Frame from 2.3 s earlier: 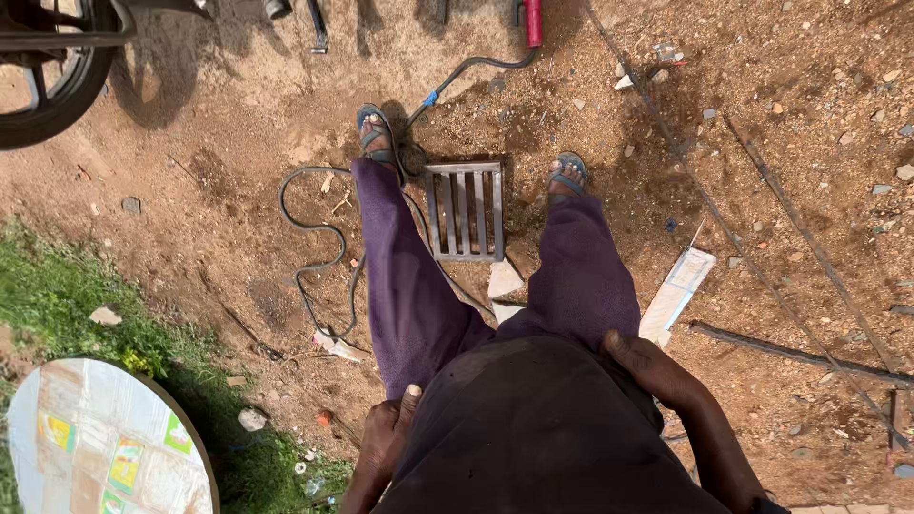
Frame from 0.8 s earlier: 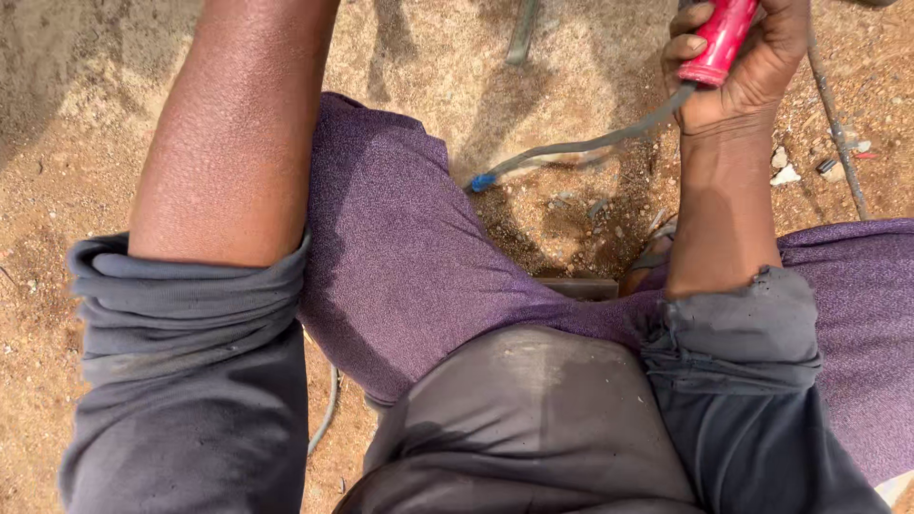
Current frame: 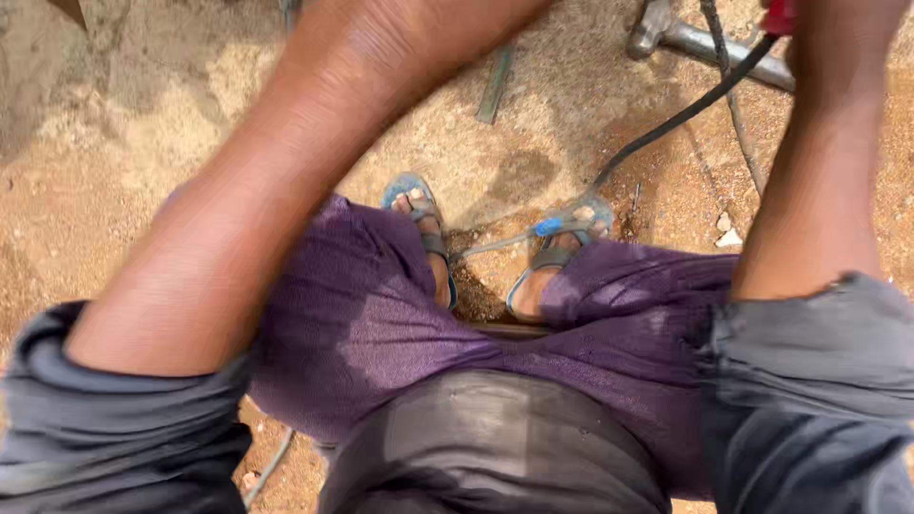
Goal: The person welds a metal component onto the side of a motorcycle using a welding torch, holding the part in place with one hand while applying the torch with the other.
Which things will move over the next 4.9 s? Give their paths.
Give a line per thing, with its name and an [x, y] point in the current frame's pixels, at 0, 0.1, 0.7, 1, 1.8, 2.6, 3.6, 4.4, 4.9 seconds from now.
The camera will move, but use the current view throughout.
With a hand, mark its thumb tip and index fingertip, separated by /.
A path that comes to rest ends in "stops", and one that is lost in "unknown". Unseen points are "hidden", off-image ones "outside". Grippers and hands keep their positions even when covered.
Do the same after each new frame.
red welding electrode holder with cable: [780, 14] outside outside outside outside [633, 14] outside stops
left hand: [584, 96]/[549, 121] [615, 62]/[580, 95] [613, 37]/[609, 52] [615, 23]/[610, 44] [565, 55]/[570, 64] [581, 55]/[601, 82] outside outside outside

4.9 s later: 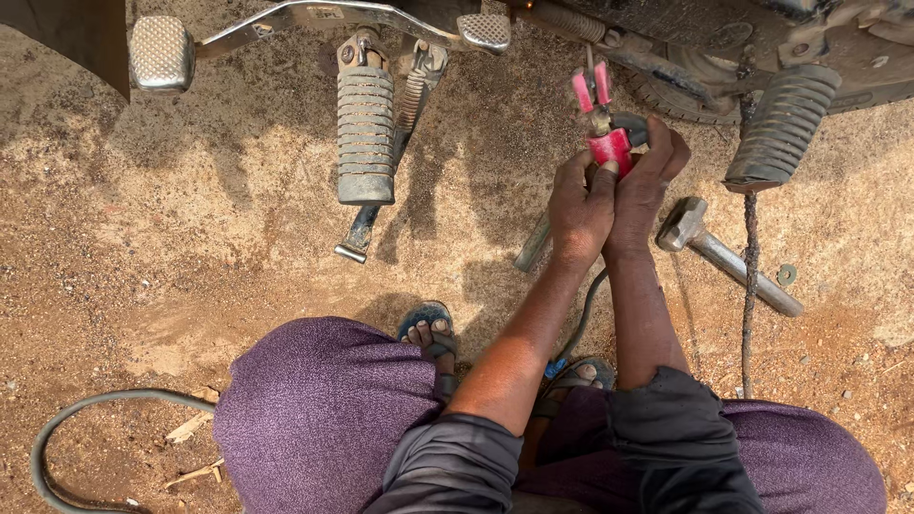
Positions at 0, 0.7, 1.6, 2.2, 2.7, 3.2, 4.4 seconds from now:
right hand: [610, 155]/[653, 116] [618, 159]/[642, 128] [592, 152]/[647, 140] [597, 151]/[658, 130] [597, 156]/[643, 136] [598, 151]/[640, 118] [603, 149]/[643, 123]

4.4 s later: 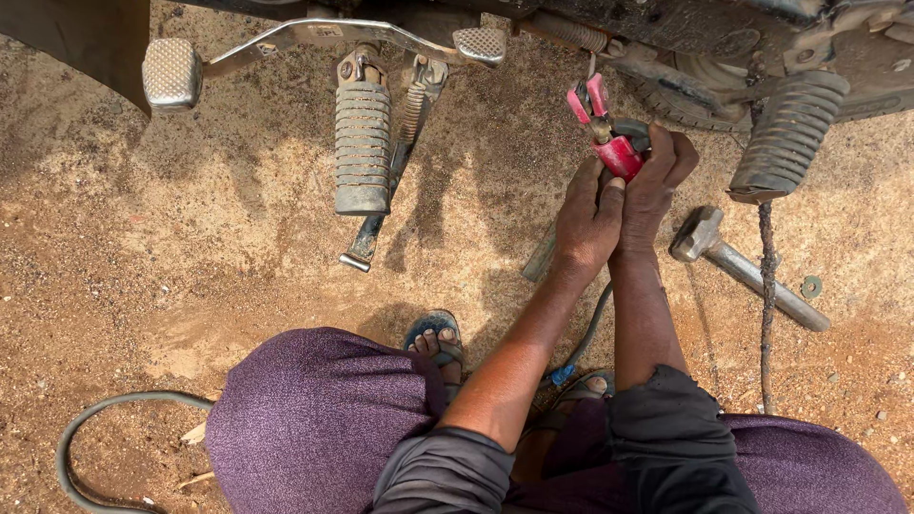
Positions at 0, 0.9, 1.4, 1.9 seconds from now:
red welding electrode holder with cable: [615, 154] [616, 155] [642, 194] [665, 230]
flat grey metal strip: [541, 254] [541, 254] [548, 218] [552, 197]

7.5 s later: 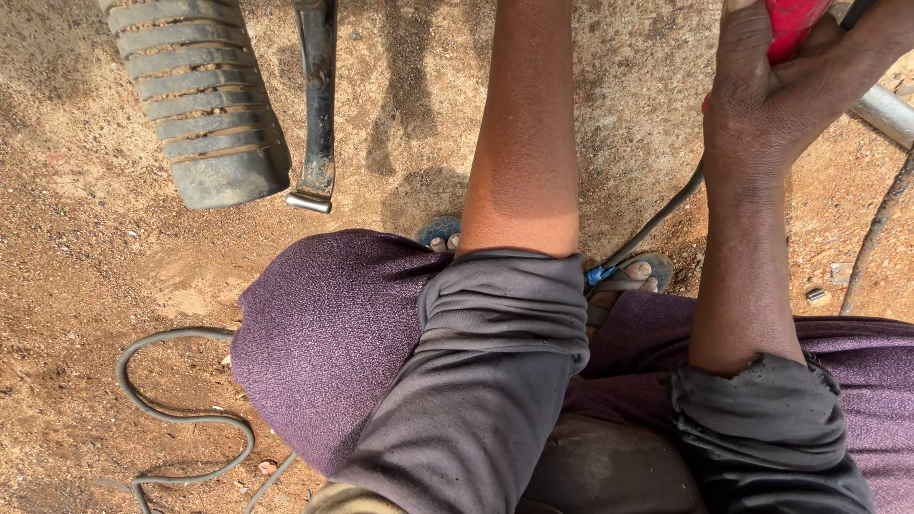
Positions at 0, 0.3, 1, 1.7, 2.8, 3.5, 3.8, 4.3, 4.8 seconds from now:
red welding electrode holder with cable: [790, 26] outside outside outside outside stops
right hand: [740, 27]/outside [737, 8]/outside [710, 6]/outside [725, 2]/outside outside outside stops

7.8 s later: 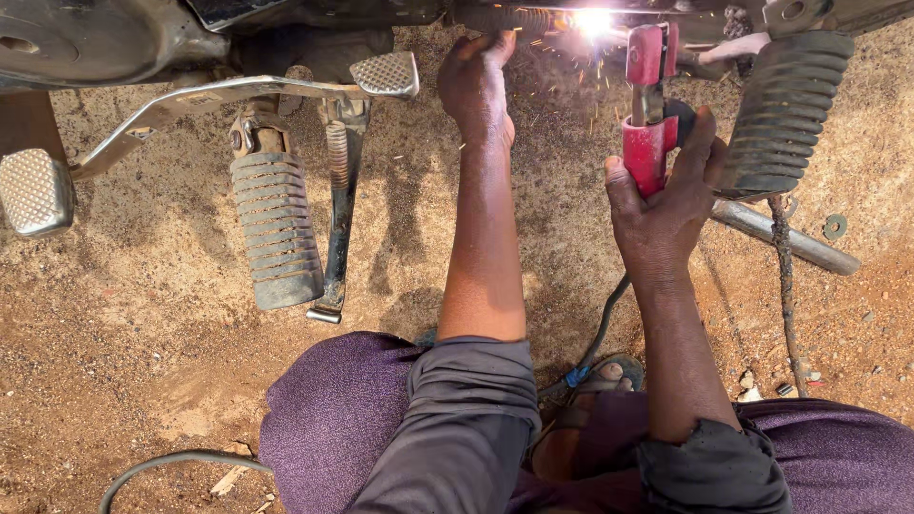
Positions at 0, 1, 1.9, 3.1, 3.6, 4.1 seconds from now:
red welding electrode holder with cable: [646, 143] [649, 155] [639, 146] [650, 138] [663, 132] [648, 141]
right hand: [615, 162]/[712, 114] [624, 166]/[660, 138] [608, 165]/[707, 117] [616, 164]/[715, 115] [631, 145]/[659, 120] [617, 156]/[712, 110]

